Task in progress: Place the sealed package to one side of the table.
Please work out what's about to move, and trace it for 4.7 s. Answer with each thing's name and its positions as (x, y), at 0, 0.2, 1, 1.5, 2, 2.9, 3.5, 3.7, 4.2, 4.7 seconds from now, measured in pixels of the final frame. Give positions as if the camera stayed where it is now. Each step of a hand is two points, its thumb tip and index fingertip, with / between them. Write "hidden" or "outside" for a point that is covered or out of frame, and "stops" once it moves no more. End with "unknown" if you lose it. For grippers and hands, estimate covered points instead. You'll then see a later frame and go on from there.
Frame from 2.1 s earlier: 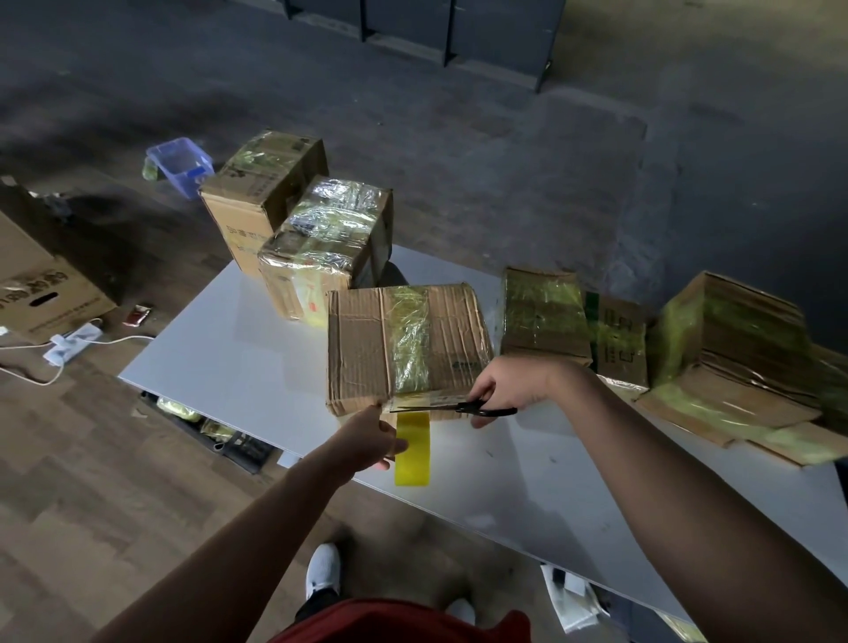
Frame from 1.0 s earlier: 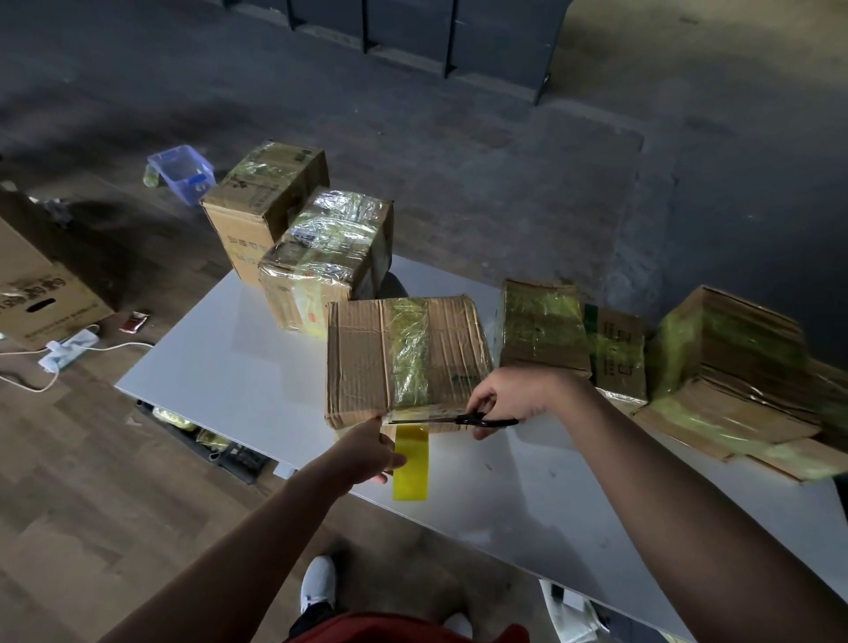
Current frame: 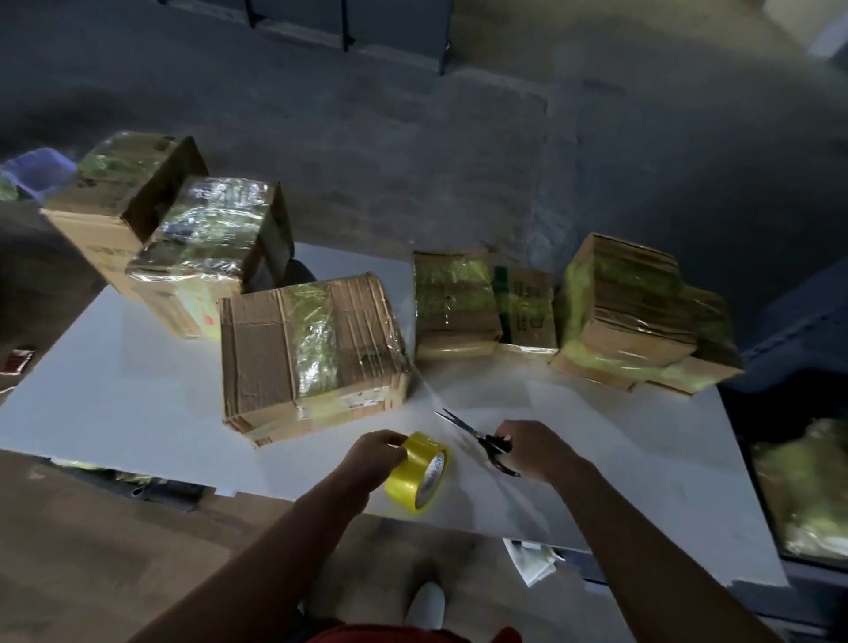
black-handled scissors: (484, 440) (500, 447) (514, 444) stops
yellow tape roll: (416, 472) (454, 469) (428, 435) stops
ribbed cardboard box with tape band: (313, 353) (313, 353) (313, 353) (310, 346) (302, 395) (306, 400) (324, 336) (335, 326) (345, 298) (348, 282)
left hand: (397, 457)/(410, 449) (432, 451)/(442, 447) (386, 410)/(380, 416) (327, 399)/(331, 362) (303, 377)/(263, 323) (279, 358)/(283, 382) (282, 308)/(274, 324) (312, 336)/(289, 298) (341, 329)/(305, 281) (314, 323)/(307, 277)
right hand: (489, 453)/(502, 450) (509, 465)/(520, 456) (418, 366)/(419, 371) (368, 360)/(397, 357) (380, 345)/(394, 319) (343, 373)/(356, 396) (356, 317)/(384, 323) (369, 312)/(392, 286) (353, 300)/(381, 271) (347, 299)/(363, 269)

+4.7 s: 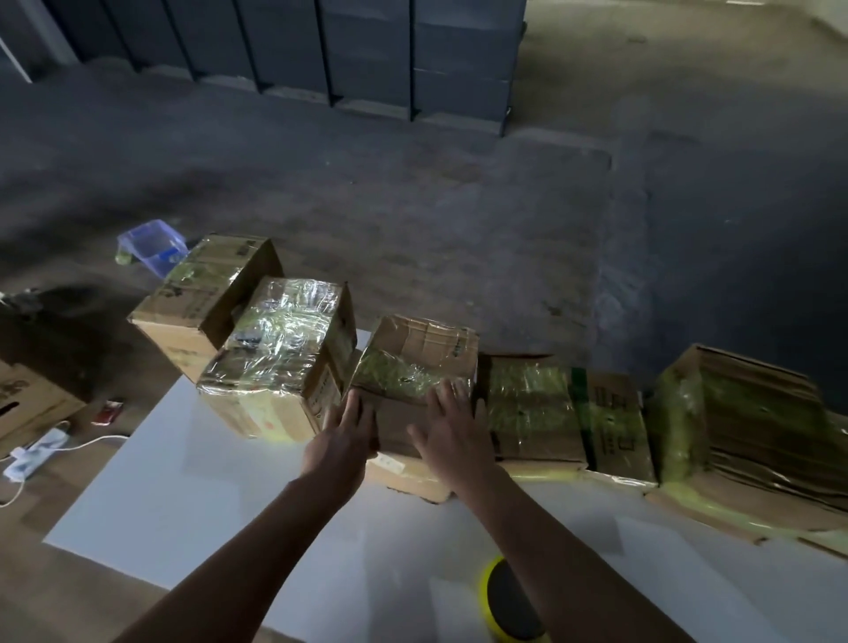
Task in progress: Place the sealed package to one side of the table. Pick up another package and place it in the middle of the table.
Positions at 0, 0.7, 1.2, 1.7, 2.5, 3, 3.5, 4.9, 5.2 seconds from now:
ribbed cardboard box with tape band: (413, 398) (391, 393) (391, 393) (397, 405) (388, 395) (396, 382) (397, 374) stops
heavily taped cardboard box with shipping label: (281, 357) (285, 356) (280, 398) (277, 444) (270, 466) (287, 482) (294, 531) (387, 535) (368, 532)
left hand: (375, 444)/(371, 391) (251, 364)/(241, 347) (220, 386)/(215, 389) (210, 434)/(210, 436) (197, 455)/(201, 459) (213, 475)/(212, 479) (259, 547)/(209, 539) (316, 536)/(322, 542) (321, 502)/(311, 484)
right hand: (411, 419)/(430, 382) (308, 399)/(305, 372) (282, 395)/(297, 422) (395, 469)/(424, 402) (417, 446)/(421, 396) (388, 449)/(386, 418) (266, 536)/(336, 531) (395, 522)/(447, 499) (368, 523)/(420, 486)

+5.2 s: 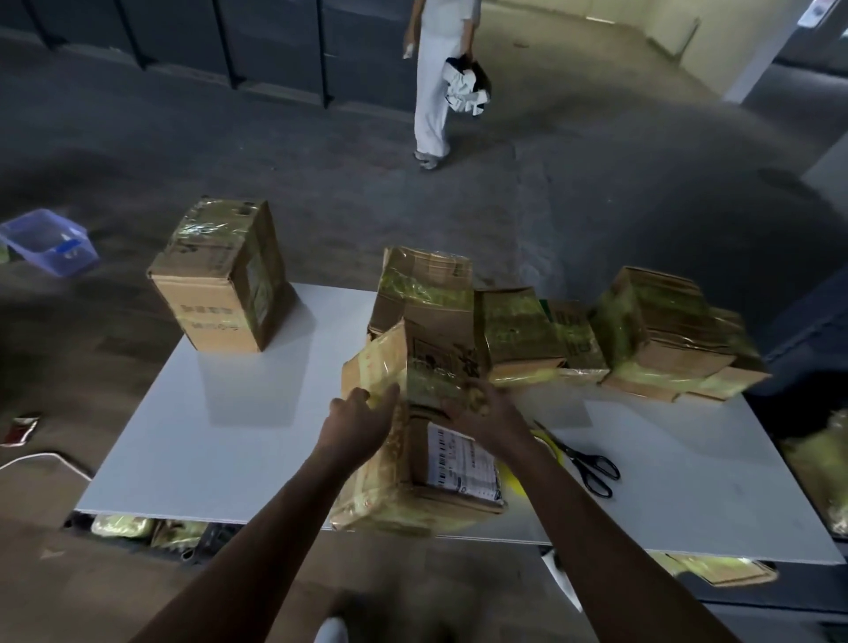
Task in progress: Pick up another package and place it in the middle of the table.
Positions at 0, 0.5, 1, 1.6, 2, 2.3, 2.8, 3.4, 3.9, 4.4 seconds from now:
heavily taped cardboard box with shipping label: (416, 431) (411, 430) (440, 440) (444, 436) (448, 432) (436, 432) (433, 434) (423, 433) (453, 438) (431, 428)
left hand: (398, 391)/(372, 392) (408, 400)/(395, 419) (419, 430)/(413, 437) (419, 424)/(417, 430) (423, 419)/(394, 401) (420, 399)/(411, 393) (407, 404)/(396, 395) (406, 402)/(396, 413) (412, 409)/(416, 421) (399, 413)/(403, 385)
right hand: (438, 400)/(460, 380) (439, 402)/(457, 387) (462, 417)/(485, 401) (467, 413)/(497, 402) (475, 395)/(500, 385) (453, 387)/(473, 380) (463, 395)/(479, 375) (463, 409)/(483, 393) (495, 406)/(507, 428) (491, 403)/(483, 406)

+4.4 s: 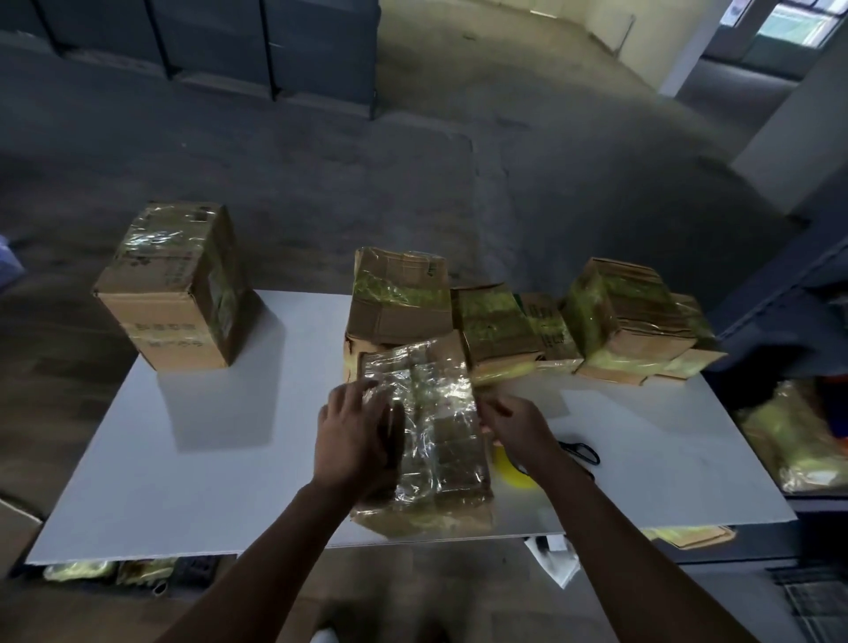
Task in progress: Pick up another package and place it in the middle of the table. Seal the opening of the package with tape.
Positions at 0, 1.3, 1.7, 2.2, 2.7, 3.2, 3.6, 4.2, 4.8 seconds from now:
yellow tape roll: (517, 465) (517, 465) (517, 465) (517, 465) (530, 453) (534, 433) (531, 397) (468, 374) (468, 393)
heavily taped cardboard box with shipping label: (421, 435) (409, 439) (409, 438) (415, 436) (406, 443) stops
left hand: (387, 422)/(389, 393) (366, 411)/(377, 445) (366, 409)/(381, 435) (425, 413)/(426, 399) (543, 414)/(533, 425) (528, 387)/(514, 408) (481, 363)/(477, 363) (440, 354)/(459, 343) (432, 363)/(437, 362)
right hand: (478, 403)/(471, 407) (416, 412)/(468, 393) (411, 410)/(463, 396) (476, 396)/(474, 408) (547, 440)/(555, 434) (545, 430)/(557, 430) (540, 377)/(536, 368) (478, 346)/(469, 335) (453, 369)/(448, 367)

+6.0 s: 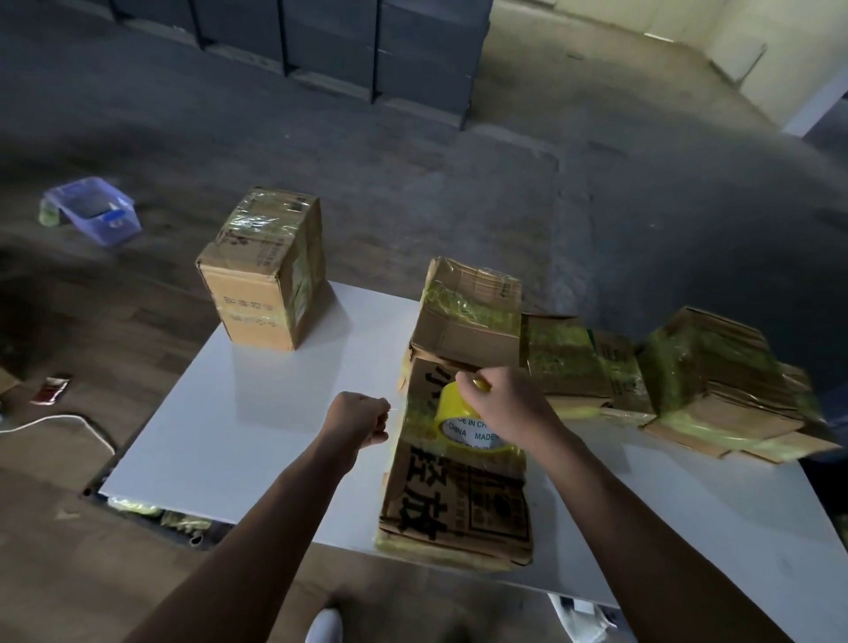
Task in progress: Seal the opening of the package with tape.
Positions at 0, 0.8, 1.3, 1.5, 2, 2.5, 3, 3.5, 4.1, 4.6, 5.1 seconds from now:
yellow tape roll: (473, 419) (457, 420) (458, 421) (463, 422) (465, 422) (470, 422) (513, 433) (540, 435) (538, 437) (570, 480) (555, 478)
left hand: (381, 411)/(383, 419) (403, 405)/(397, 429) (403, 411)/(404, 428) (391, 416)/(392, 428) (420, 401)/(395, 428) (408, 402)/(388, 424) (478, 458)/(459, 403) (479, 466)/(450, 406) (506, 485)/(480, 422) (525, 475)/(480, 419) (490, 461)/(485, 414)
right hand: (458, 372)/(488, 404) (449, 378)/(480, 411) (450, 378)/(480, 411) (451, 379)/(479, 412) (449, 383)/(474, 405) (471, 386)/(476, 413) (498, 390)/(524, 422) (525, 393)/(538, 428) (528, 410)/(538, 425) (547, 445)/(573, 472) (536, 441)/(558, 470)

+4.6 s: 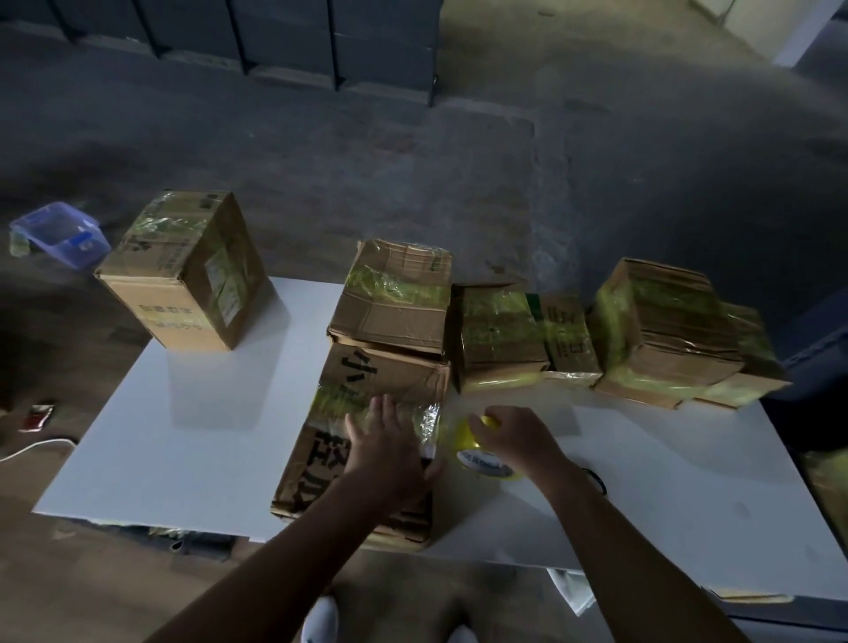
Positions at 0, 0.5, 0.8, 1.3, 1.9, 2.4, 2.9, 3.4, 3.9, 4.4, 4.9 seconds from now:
yellow tape roll: (486, 448) (468, 448) (436, 410) (364, 388) (325, 385) (379, 388) (412, 390) (433, 418) (436, 423) (430, 425) (416, 402)
heavily taped cardboard box with shipping label: (363, 441) (356, 443) (345, 441) (333, 441) (308, 442) (311, 433) (314, 433) (324, 429) (325, 429) (317, 431) (303, 442)
left hand: (441, 448)/(399, 397) (409, 438)/(404, 391) (387, 416)/(362, 369) (322, 415)/(308, 369) (297, 419)/(301, 379) (363, 422)/(341, 367) (373, 439)/(340, 379) (406, 440)/(364, 372) (386, 427)/(404, 386) (378, 445)/(397, 393) (360, 447)/(374, 376)
right hand: (469, 415)/(495, 440) (456, 413)/(479, 439) (423, 371)/(437, 394) (363, 356)/(376, 380) (312, 353)/(339, 370) (354, 343)/(387, 364) (399, 355)/(430, 380) (413, 386)/(443, 410) (414, 388)/(440, 414) (412, 390)/(440, 417) (396, 357)/(424, 386)

